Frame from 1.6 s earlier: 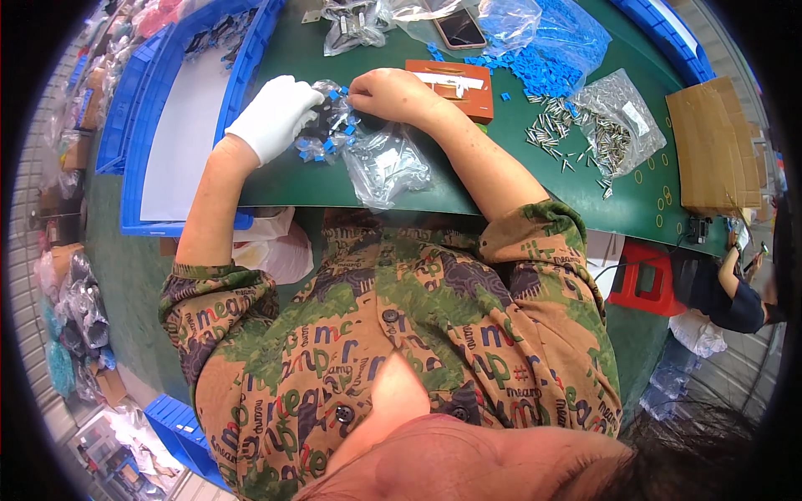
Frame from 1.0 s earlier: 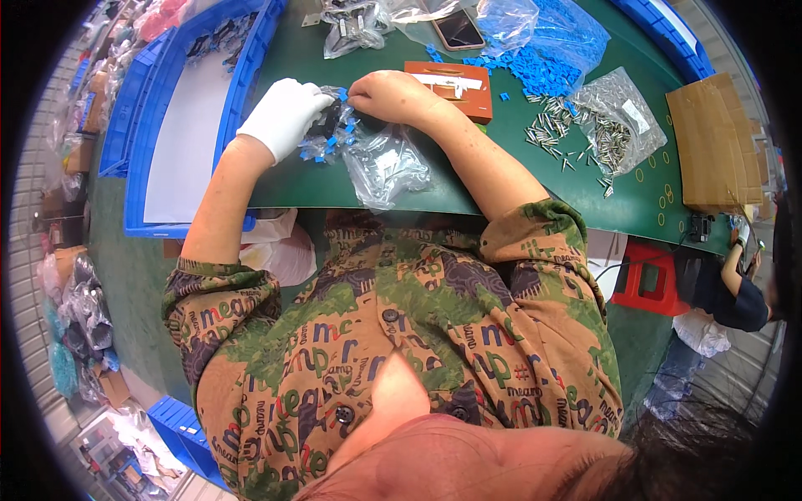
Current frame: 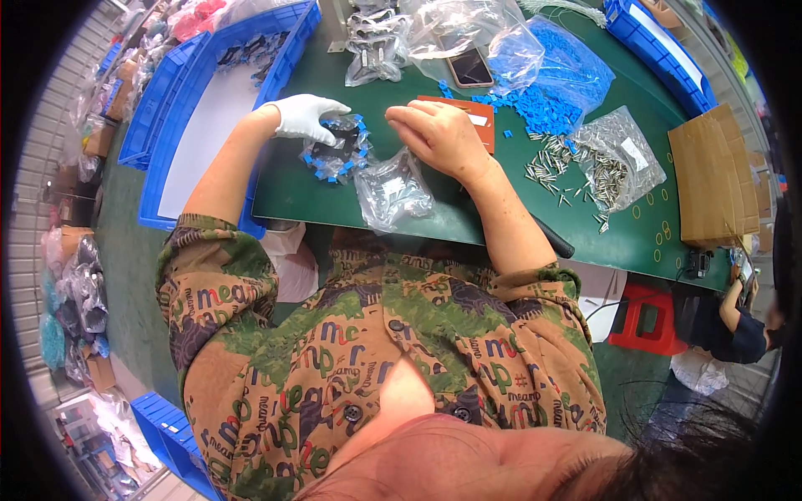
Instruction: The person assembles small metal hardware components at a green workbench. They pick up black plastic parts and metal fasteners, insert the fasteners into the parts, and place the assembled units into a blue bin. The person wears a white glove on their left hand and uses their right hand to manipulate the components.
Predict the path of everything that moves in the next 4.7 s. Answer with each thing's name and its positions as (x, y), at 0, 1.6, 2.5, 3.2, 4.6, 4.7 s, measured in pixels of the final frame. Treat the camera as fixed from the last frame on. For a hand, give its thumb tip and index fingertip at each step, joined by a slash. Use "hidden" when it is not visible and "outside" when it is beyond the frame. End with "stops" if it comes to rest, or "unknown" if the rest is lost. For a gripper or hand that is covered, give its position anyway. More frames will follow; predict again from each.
stack of bagged black brackets with blue clips: (336, 147) (182, 97) (195, 90) (189, 102) stops
left hand: (328, 143)/(346, 110) (179, 101)/(177, 93) (197, 94)/(183, 109) (347, 49)/(336, 50) (356, 237)/(358, 220) (359, 232)/(352, 210)
right hand: (395, 126)/(393, 116) (395, 146)/(394, 138) (427, 191)/(421, 179) (416, 176)/(409, 162) (390, 170)/(387, 163) (382, 175)/(379, 166)

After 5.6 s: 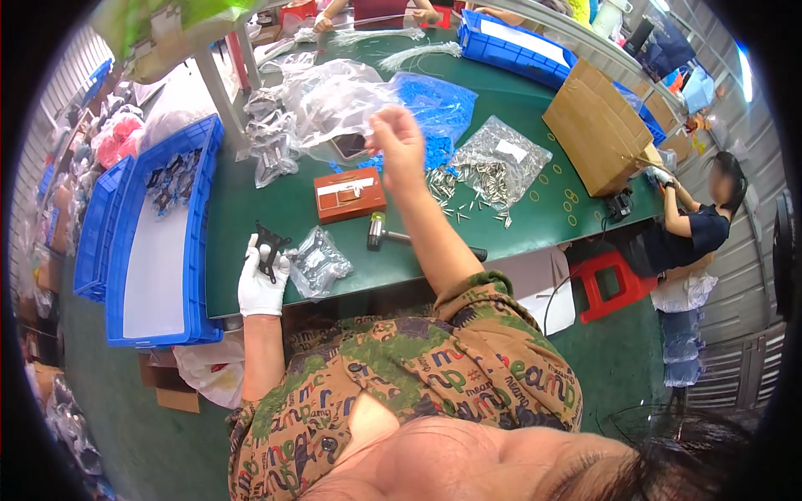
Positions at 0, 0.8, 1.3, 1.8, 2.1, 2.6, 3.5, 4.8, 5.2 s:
black four-armed bracket: (269, 250) (280, 257) (334, 273) (385, 274) (381, 273) (378, 280) stops
small clear plastic bag: (375, 132) (358, 113) hidden hidden hidden hidden hidden hidden hidden
left hand: (252, 251)/(254, 235) (265, 263)/(274, 247) (324, 262)/(327, 239) (374, 270)/(380, 253) (367, 268)/(377, 252) (362, 270)/(373, 255) (360, 274)/(371, 259) stops
right hand: (370, 121)/(372, 121) (358, 120)/(361, 110) (458, 184)/(455, 181) (428, 222)/(427, 218) (428, 223)/(426, 219) (447, 205)/(438, 199) (445, 233)/(440, 226) (413, 227)/(411, 223) (438, 220)/(444, 207)

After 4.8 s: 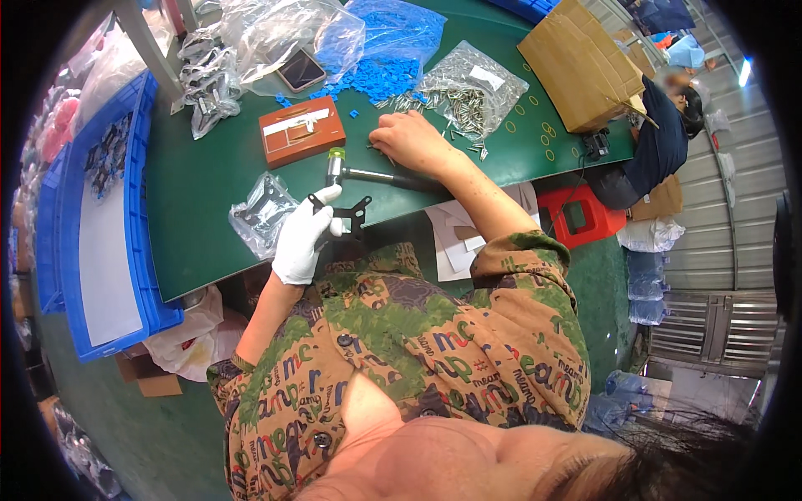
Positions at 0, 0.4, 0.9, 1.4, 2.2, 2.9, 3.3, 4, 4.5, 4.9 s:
black four-armed bracket: (341, 222) (343, 221) (344, 224) (336, 223) (337, 261) (337, 278) (340, 286) stops
metal pin: hidden hidden hidden (345, 215) (333, 239) (334, 250) (336, 260) (340, 252) stops
left hand: (327, 209)/(336, 191) (326, 210)/(337, 192) (330, 211)/(339, 193) (349, 217)/(348, 221) (336, 249)/(348, 256) (337, 260)/(343, 268) (339, 268)/(346, 281) stops
right hand: (378, 146)/(376, 141) (406, 137)/(413, 122) (401, 141)/(397, 135) (353, 217)/(350, 209) (348, 237)/(330, 225) (344, 248)/(334, 239) (344, 257)/(338, 249) (373, 125)/(373, 120) (350, 116)/(366, 116) (342, 203)/(338, 202)

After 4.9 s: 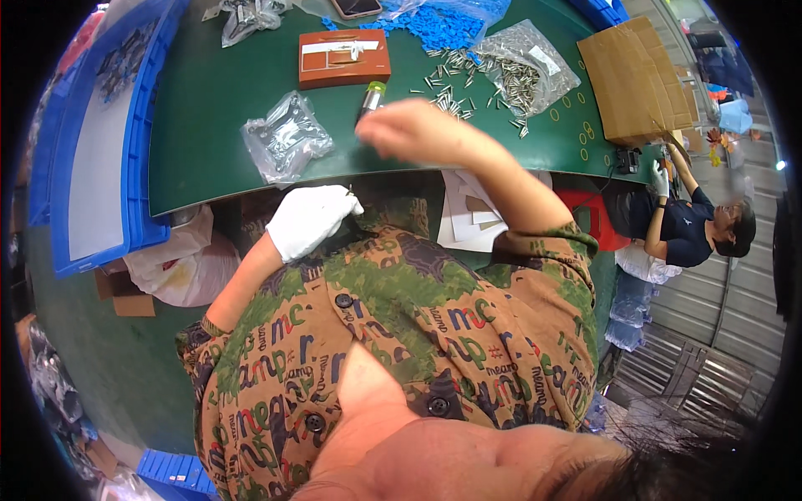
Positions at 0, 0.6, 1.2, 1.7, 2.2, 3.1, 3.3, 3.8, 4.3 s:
black four-armed bracket: (345, 223) (347, 229) (349, 232) (350, 237) (323, 208) (348, 191) (348, 191) (350, 186) (350, 193)
left hand: (352, 200)/(355, 215) (351, 208)/(352, 218) (354, 208)/(351, 222) (356, 210)/(355, 228) (316, 196)/(331, 190) (339, 177)/(353, 162) (348, 176)/(360, 169) (356, 172)/(353, 185) (347, 181)/(349, 185)
right hand: (367, 136)/(361, 135) (360, 188)/(363, 187) (361, 198)/(366, 196) (358, 204)/(379, 218) (407, 114)/(404, 109) (412, 94)/(409, 90) (412, 95)/(409, 89) (358, 172)/(351, 169) (345, 171)/(337, 155)

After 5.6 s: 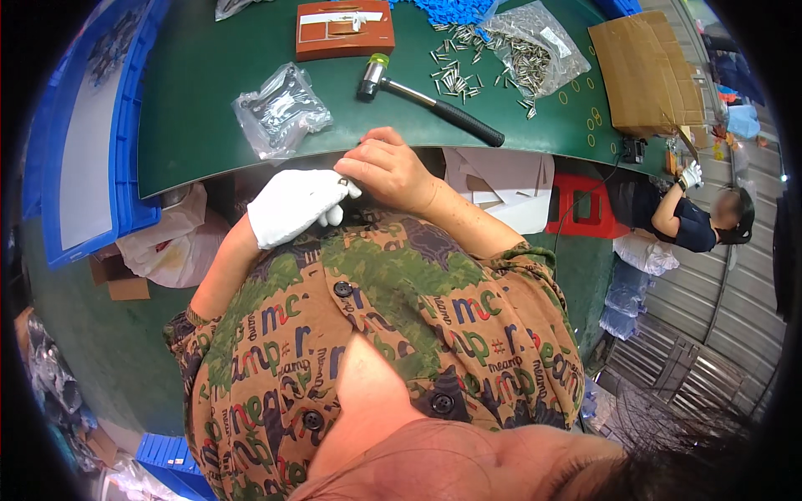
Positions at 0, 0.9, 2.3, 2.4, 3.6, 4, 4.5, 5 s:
left hand: (340, 189)/(351, 196) (344, 192)/(354, 203) (344, 183)/(350, 197) (345, 183)/(350, 197) (349, 187)/(352, 202) (355, 192)/(346, 210) (354, 194)/(345, 211) (359, 201)/(343, 220)
right hand: (353, 174)/(339, 168) (343, 179)/(342, 171) (429, 24)/(422, 19) (426, 25)/(420, 21) (415, 51)/(420, 47) (368, 180)/(361, 172) (365, 180)/(369, 177) (369, 196)/(370, 191)

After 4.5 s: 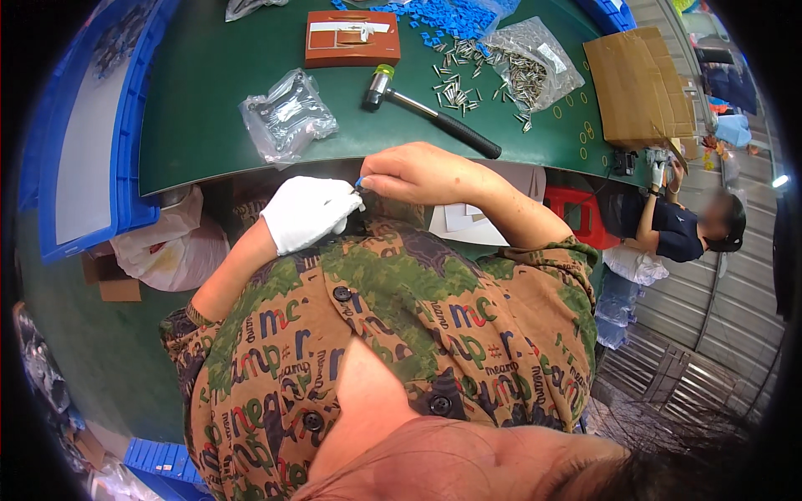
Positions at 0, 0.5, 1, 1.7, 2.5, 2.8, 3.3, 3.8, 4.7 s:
black four-armed bracket: (352, 219) (353, 228) (354, 229) (329, 175) (355, 188) (352, 188) (336, 191) (338, 216) (338, 218)
blue plastic clip: hidden hidden hidden (338, 213) (351, 231) (346, 234) (321, 219) hidden hidden
metal pin: hidden hidden hidden hidden hidden (354, 139) (339, 157) (338, 184) (340, 187)
left hand: (356, 200)/(346, 216) (360, 207)/(344, 225) (360, 207)/(348, 228) (316, 165)/(332, 141) (347, 151)/(367, 157) (347, 148)/(366, 158) (334, 169)/(343, 170) (336, 189)/(344, 202) (338, 196)/(344, 208)
right hand: (367, 186)/(370, 184) (371, 202)/(370, 198) (361, 204)/(375, 211) (447, 74)/(447, 68) (381, 112)/(371, 108) (361, 135)/(349, 134) (352, 162)/(336, 149) (349, 178)/(338, 172) (351, 181)/(338, 175)

